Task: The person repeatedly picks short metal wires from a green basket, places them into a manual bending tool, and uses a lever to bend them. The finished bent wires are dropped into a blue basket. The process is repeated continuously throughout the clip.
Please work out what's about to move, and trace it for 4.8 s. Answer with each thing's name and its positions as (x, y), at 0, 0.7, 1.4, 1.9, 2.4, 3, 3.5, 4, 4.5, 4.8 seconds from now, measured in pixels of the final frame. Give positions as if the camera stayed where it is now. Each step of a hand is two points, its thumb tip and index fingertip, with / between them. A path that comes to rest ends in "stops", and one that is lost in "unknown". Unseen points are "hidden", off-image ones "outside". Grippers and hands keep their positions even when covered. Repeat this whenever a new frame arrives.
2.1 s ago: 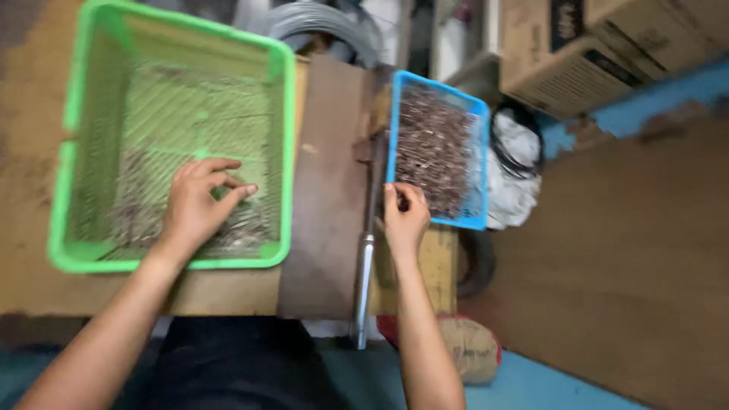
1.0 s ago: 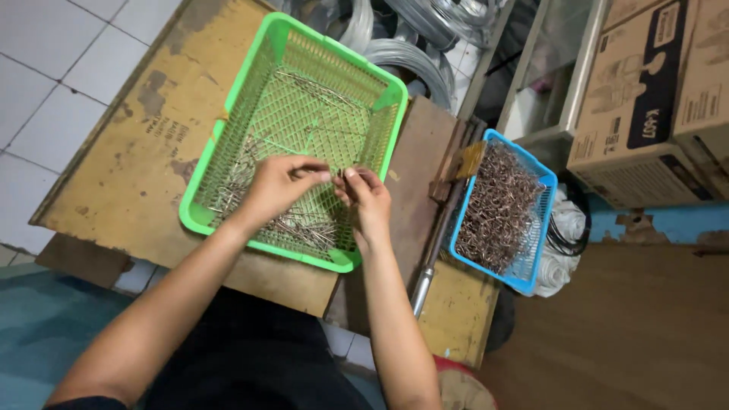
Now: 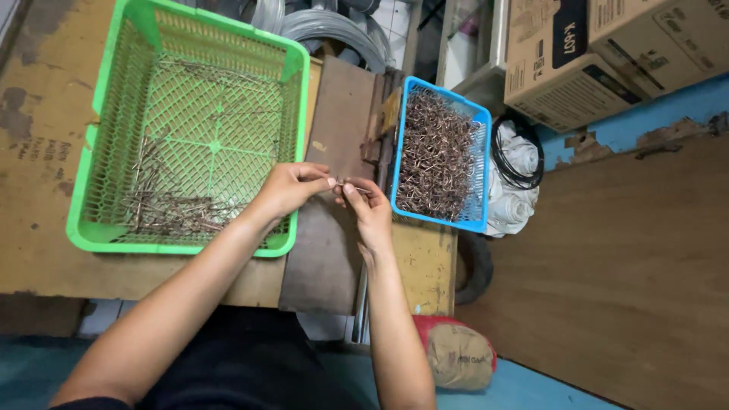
metal bending lever: (366, 266) (382, 232) (399, 219) (395, 218) (402, 215) (389, 217) (384, 221) (377, 224) (376, 231) (377, 232)
short copper wires: (343, 184) (359, 126) (368, 115) (375, 114) (370, 114) (382, 120) stops
left hand: (332, 186)/(330, 180) (351, 128)/(350, 118) (355, 113)/(356, 106) (365, 114)/(365, 109) (359, 114)/(358, 115) (375, 121)/(373, 118) (375, 122)/(375, 119) (372, 121)/(374, 117) (381, 122)/(379, 114) (380, 117)/(378, 114)
right hand: (348, 189)/(348, 182) (388, 240)/(365, 250) (406, 238)/(385, 244) (400, 235)/(382, 246) (411, 233)/(390, 238) (396, 233)/(378, 244) (389, 233)/(368, 245) (368, 222)/(361, 225) (356, 223)/(359, 240) (358, 228)/(358, 243)

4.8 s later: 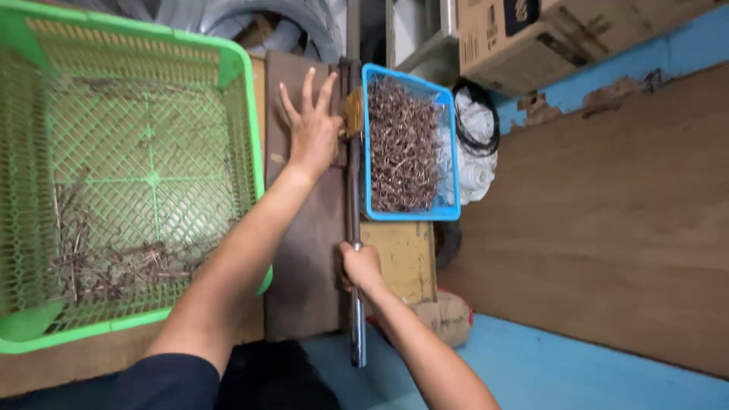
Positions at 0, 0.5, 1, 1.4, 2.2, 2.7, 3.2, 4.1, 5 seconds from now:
metal bending lever: (355, 246) (354, 246) (366, 243) (391, 232) (350, 246) stops
short copper wires: (344, 133) (341, 129) (345, 132) (345, 181) (373, 214) (411, 208) hidden hidden hidden
left hand: (340, 130)/(338, 126) (338, 131)/(336, 128) (339, 136)/(337, 130) (343, 187)/(338, 178) (364, 215)/(363, 205) (401, 214)/(405, 185) (140, 242)/(136, 238) (82, 264)/(81, 258) (176, 237)/(180, 224)
right hand: (336, 250)/(339, 263) (337, 246)/(339, 261) (348, 240)/(354, 256) (398, 219)/(388, 253) (385, 222)/(387, 215) (417, 211)/(418, 210) (213, 219)/(214, 216) (87, 224)/(88, 216) (227, 207)/(228, 211)

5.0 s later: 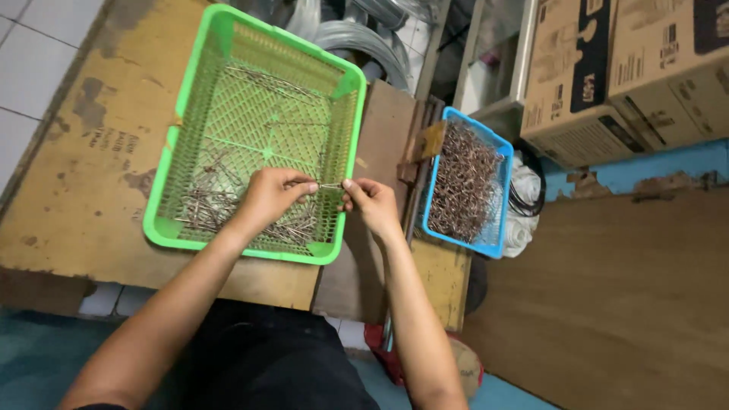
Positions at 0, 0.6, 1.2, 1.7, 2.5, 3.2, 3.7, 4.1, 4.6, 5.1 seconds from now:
metal bending lever: (408, 231) (408, 231) (455, 252) (441, 254) (421, 255) (410, 253) (410, 256) (419, 240) (453, 248) (417, 257)
short copper wires: (329, 186) (402, 174) (421, 152) (427, 155) (443, 159) (441, 156) (443, 152) (441, 154) (438, 167) (435, 192)
left hand: (310, 191)/(313, 183) (387, 179)/(386, 170) (407, 148)/(403, 145) (418, 154)/(413, 151) (434, 156)/(431, 151) (437, 149)/(436, 149) (443, 148)/(440, 149) (438, 152)/(436, 150) (432, 166)/(433, 162) (426, 196)/(421, 191)
right hand: (347, 183)/(344, 187) (430, 245)/(425, 251) (481, 248)/(457, 259) (463, 248)/(444, 255) (433, 237)/(414, 251) (401, 238)/(403, 258) (401, 243)/(399, 259) (421, 232)/(410, 246) (501, 233)/(450, 252) (444, 236)/(415, 259)

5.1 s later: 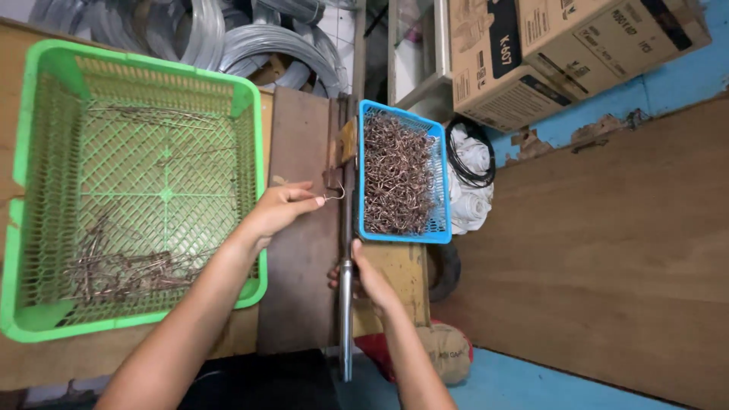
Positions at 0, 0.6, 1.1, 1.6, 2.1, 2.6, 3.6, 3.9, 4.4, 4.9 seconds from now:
metal bending lever: (346, 264) (344, 266) (344, 266) (344, 266) (344, 266) (344, 266) (344, 266) (344, 266) (357, 262) (366, 258)
short copper wires: (334, 196) (374, 238) (405, 214) hidden hidden hidden hidden hidden hidden hidden
short copper wires: hidden hidden hidden hidden hidden (147, 249) (262, 220) (298, 220) (322, 157) (325, 148)
left hand: (322, 204)/(321, 198) (360, 238)/(360, 233) (360, 218)/(362, 215) (140, 287)/(134, 275) (140, 295)/(130, 287) (149, 257)/(149, 245) (241, 230)/(242, 216) (280, 226)/(280, 216) (310, 161)/(306, 156) (312, 148)/(309, 146)
right hand: (358, 239)/(338, 270) (386, 243)/(388, 242) (409, 216)/(403, 221) (190, 269)/(189, 263) (158, 279)/(157, 274) (187, 235)/(190, 230) (275, 220)/(274, 218) (313, 225)/(314, 222) (381, 252)/(362, 264) (392, 251)/(369, 259)

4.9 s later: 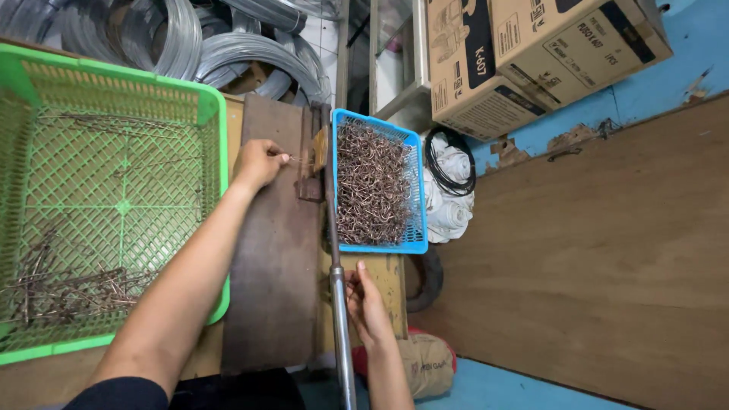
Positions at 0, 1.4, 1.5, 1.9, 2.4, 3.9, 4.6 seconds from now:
metal bending lever: (337, 273) (321, 277) (321, 274) (322, 275) (319, 275) (312, 276) (312, 276)
short copper wires: (297, 159) (315, 169) (314, 167) (311, 165) (310, 164) (370, 231) hidden
left hand: (283, 159)/(280, 157) (304, 167)/(303, 163) (308, 164)/(303, 159) (309, 160)/(303, 158) (308, 165)/(303, 161) (356, 225)/(358, 222) (177, 259)/(180, 250)
right hand: (363, 266)/(339, 275) (299, 263)/(306, 287) (300, 270)/(306, 286) (308, 270)/(315, 282) (295, 271)/(299, 285) (376, 239)/(381, 237) (218, 244)/(218, 241)

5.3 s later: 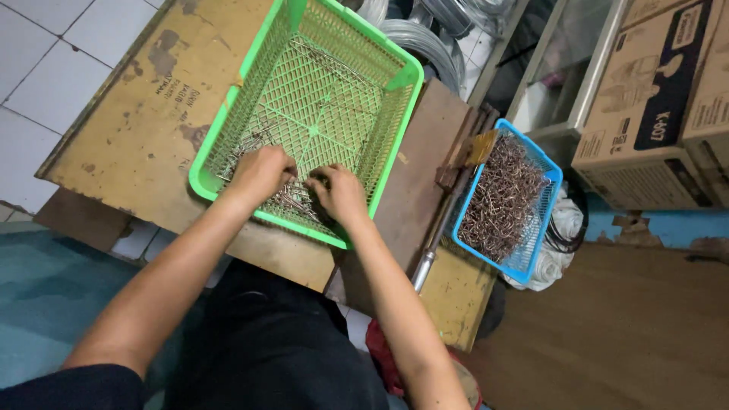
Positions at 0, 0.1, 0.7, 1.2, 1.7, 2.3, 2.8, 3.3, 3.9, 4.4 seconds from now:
metal bending lever: (429, 255) (429, 255) (429, 255) (429, 255) (436, 262) (464, 267) (460, 267) (449, 263) (439, 259) (431, 259)
short copper wires: hidden hidden (318, 155) (402, 188) (465, 172) (459, 157) (471, 159) (480, 166) (482, 166) (490, 159)
left hand: (286, 178)/(289, 178) (293, 165)/(295, 165) (307, 149)/(307, 129) (386, 182)/(387, 175) (456, 169)/(455, 165) (452, 151)/(443, 149) (461, 156)/(451, 145) (473, 162)/(469, 159) (476, 163)/(474, 158) (486, 157)/(485, 153)
right hand: (310, 185)/(312, 178) (303, 187)/(304, 178) (322, 160)/(325, 155) (412, 194)/(409, 189) (466, 268)/(440, 273) (507, 285)/(472, 279) (501, 282)/(469, 279) (471, 271)/(459, 275) (447, 240)/(430, 256) (426, 246)/(419, 258)

